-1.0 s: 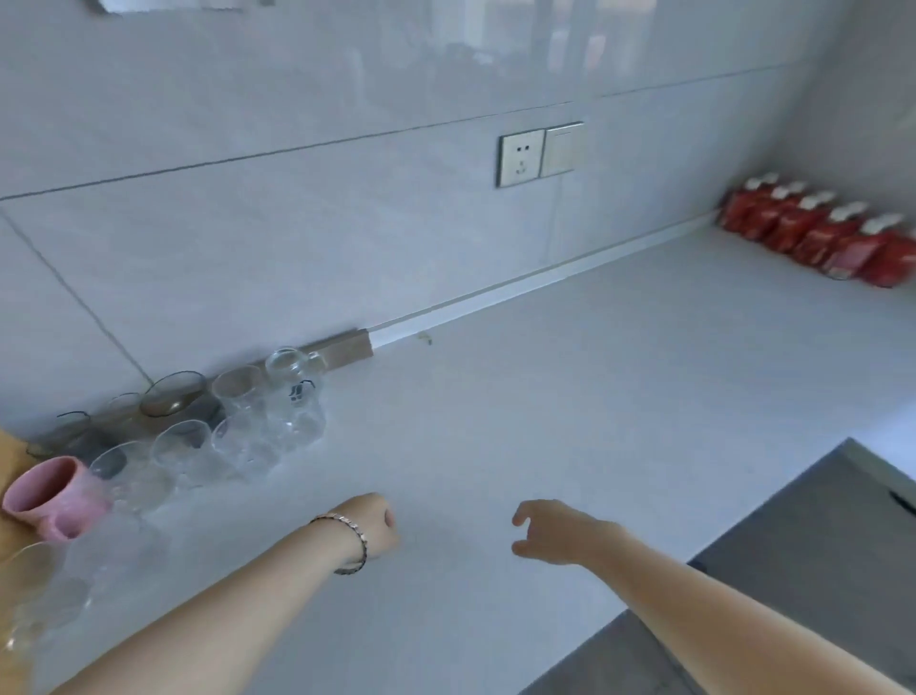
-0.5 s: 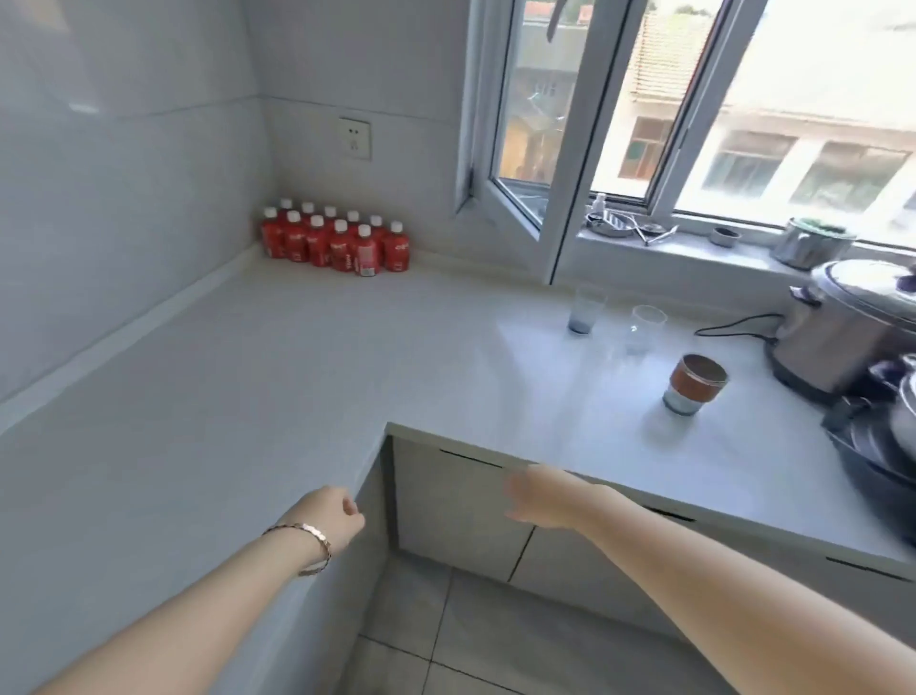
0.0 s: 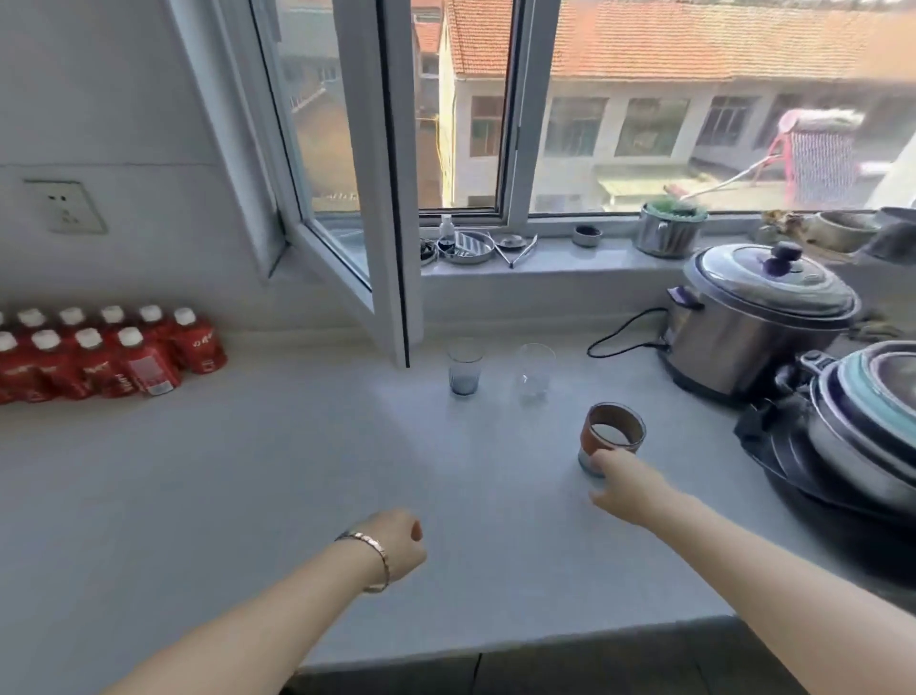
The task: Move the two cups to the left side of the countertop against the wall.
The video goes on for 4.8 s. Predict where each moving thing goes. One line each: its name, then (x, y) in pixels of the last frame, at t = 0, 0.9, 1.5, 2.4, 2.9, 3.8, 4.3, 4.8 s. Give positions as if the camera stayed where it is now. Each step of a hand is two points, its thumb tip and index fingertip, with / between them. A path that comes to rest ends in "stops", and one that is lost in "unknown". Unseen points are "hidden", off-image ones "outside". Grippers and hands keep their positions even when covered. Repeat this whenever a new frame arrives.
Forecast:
clear glass cup: (534, 371) (534, 371) (532, 383) outside hidden hidden hidden hidden
smoky glass cup with orange band: (610, 437) (603, 381) (602, 376) outside hidden hidden hidden hidden
left hand: (413, 546)/(416, 543) (538, 366)/(507, 335) (550, 389)/(523, 361) outside unknown
right hand: (590, 490)/(591, 465) (593, 377)/(594, 356) (592, 376)/(586, 352) outside unknown

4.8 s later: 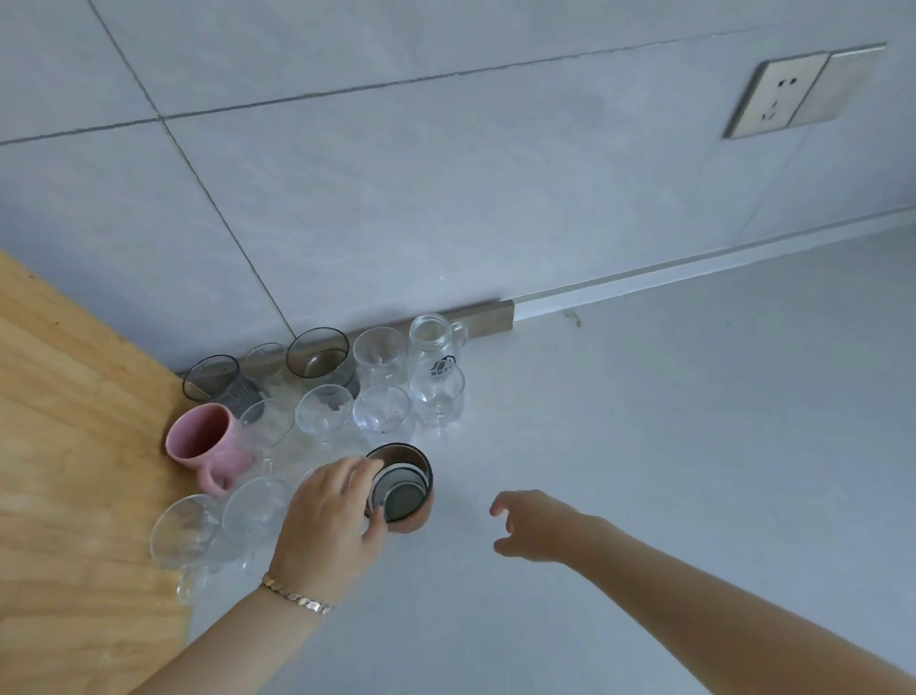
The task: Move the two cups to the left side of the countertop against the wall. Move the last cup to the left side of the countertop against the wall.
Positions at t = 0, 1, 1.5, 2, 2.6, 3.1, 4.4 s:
ribbed blue-gray glass tumbler: outside outside outside outside outside outside (461, 450)
left hand: (368, 540)/(374, 488) outside outside outside outside outside (320, 611)/(321, 619)
right hand: (495, 541)/(489, 506) outside outside outside outside outside (463, 489)/(488, 415)

